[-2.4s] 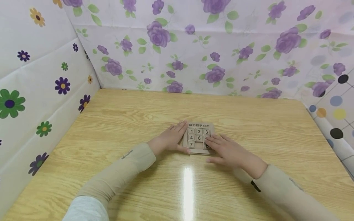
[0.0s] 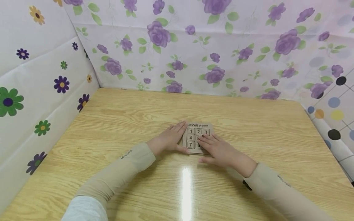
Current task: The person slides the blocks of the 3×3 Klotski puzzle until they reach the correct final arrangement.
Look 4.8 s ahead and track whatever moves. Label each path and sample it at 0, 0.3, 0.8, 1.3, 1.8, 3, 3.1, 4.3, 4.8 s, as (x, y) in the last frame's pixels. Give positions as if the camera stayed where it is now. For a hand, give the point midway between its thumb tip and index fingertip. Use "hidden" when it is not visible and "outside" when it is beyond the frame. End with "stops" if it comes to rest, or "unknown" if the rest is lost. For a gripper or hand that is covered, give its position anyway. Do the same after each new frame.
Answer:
right hand: (196, 149) (201, 153) (203, 151) (201, 149) (195, 155) (189, 154) (188, 154) (189, 148) (190, 155)

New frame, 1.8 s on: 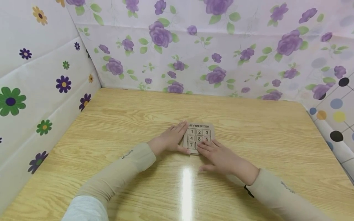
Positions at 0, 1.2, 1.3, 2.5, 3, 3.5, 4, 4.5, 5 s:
wooden number 7 tile: (191, 145) (191, 145) (191, 145) hidden hidden (199, 146) stops
wooden number 8 tile: (199, 139) (199, 139) (199, 139) (199, 139) (199, 139) (196, 139) (193, 138) stops
right hand: (196, 156) (190, 155) (189, 155) (190, 148) (190, 155) unknown

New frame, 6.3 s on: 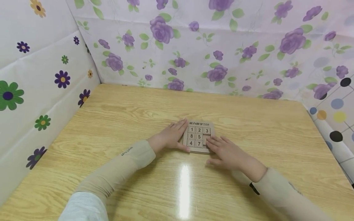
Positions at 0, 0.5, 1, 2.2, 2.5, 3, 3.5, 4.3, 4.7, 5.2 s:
wooden number 4 tile: (191, 143) (191, 143) (191, 143) (195, 144) (198, 144) hidden hidden hidden hidden (198, 144)
wooden number 5 tile: (199, 137) (199, 137) (199, 137) (199, 137) (199, 137) hidden hidden (198, 137) (191, 136) (191, 136)
wooden number 8 tile: (191, 136) (191, 136) (191, 136) (191, 136) (191, 136) (191, 136) (191, 139) (191, 143) stops
right hand: (204, 150) (201, 147) (197, 152) (191, 153) (197, 153) (192, 147) (188, 150) (192, 147) (188, 146) (195, 146)

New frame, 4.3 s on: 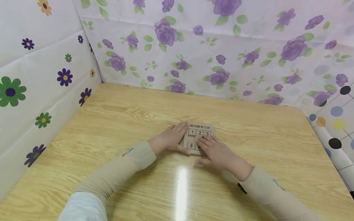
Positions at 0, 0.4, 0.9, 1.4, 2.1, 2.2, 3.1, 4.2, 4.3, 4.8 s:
right hand: (193, 149) (189, 149) (195, 148) (198, 148) (201, 152) (202, 153) (198, 151) (196, 155) stops

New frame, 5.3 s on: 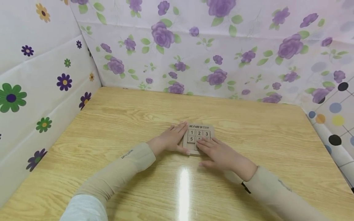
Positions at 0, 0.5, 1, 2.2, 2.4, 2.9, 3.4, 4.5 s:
wooden number 5 tile: (191, 139) (191, 142) (191, 146) stops
wooden number 7 tile: (207, 140) (207, 140) (207, 140) hidden hidden (202, 140) stops

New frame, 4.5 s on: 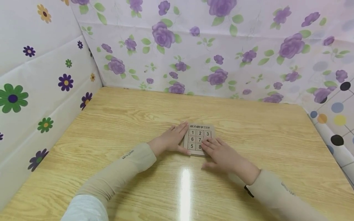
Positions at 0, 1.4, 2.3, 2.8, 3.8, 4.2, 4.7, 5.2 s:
wooden number 4 tile: hidden hidden hidden hidden hidden hidden (207, 140) (200, 140)
wooden number 5 tile: (192, 146) (192, 146) (199, 147) stops
wooden number 7 tile: (200, 140) (200, 140) (200, 140) (200, 140) (198, 139) (192, 139) stops
right hand: (199, 153) (192, 155) (195, 150) (191, 151) (195, 149) (190, 149) (202, 150) (197, 150)

